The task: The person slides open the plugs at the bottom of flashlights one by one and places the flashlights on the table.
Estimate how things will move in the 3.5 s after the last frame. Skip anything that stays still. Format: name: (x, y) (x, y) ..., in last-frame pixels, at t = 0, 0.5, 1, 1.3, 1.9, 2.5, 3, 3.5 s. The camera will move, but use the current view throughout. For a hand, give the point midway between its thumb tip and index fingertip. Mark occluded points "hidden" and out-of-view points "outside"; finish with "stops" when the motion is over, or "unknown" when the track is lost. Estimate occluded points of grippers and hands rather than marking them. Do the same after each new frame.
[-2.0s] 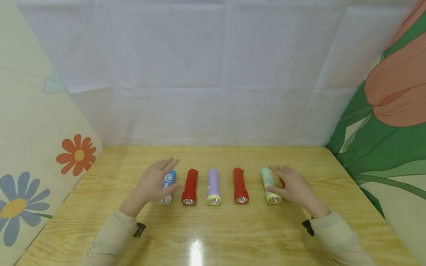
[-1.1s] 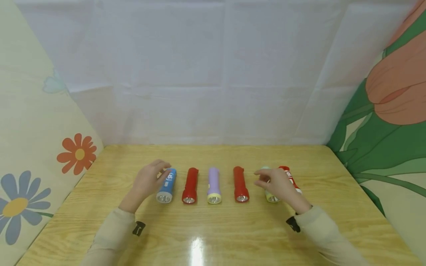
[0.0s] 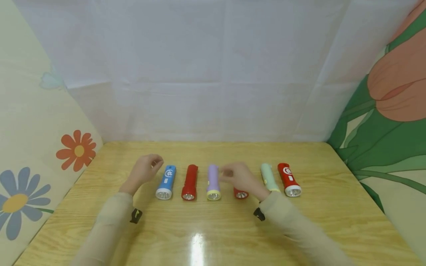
right hand: (221, 176) (205, 179) (189, 185) (184, 187) (172, 190) (167, 196) stops

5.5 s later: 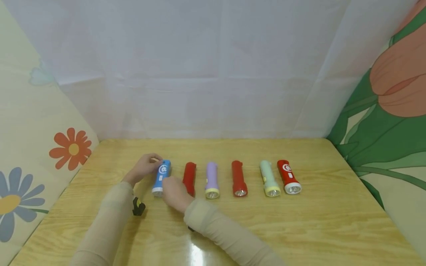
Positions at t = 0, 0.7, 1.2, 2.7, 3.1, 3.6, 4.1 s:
left hand: (162, 163) (160, 160) (159, 159) (158, 157) stops
right hand: (166, 192) (163, 191) (161, 188) (162, 187) (162, 187) (162, 187) (162, 183)

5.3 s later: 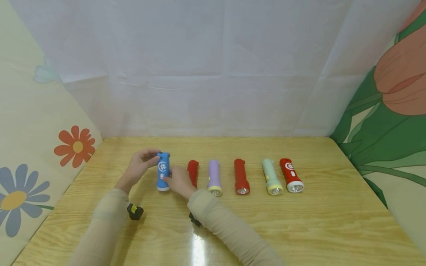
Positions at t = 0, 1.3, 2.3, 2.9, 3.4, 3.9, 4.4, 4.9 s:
left hand: (160, 155) (159, 154) (159, 160) (157, 164) stops

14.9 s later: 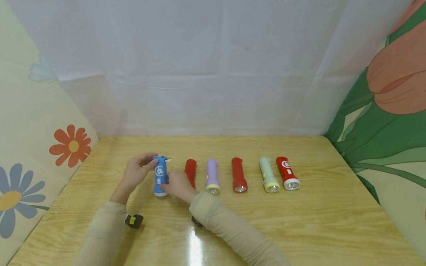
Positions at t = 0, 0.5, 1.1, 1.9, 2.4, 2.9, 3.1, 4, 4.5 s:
left hand: (157, 158) (158, 157) (158, 155) (159, 156) (160, 156) (161, 157) (161, 158) (166, 159) (166, 160)

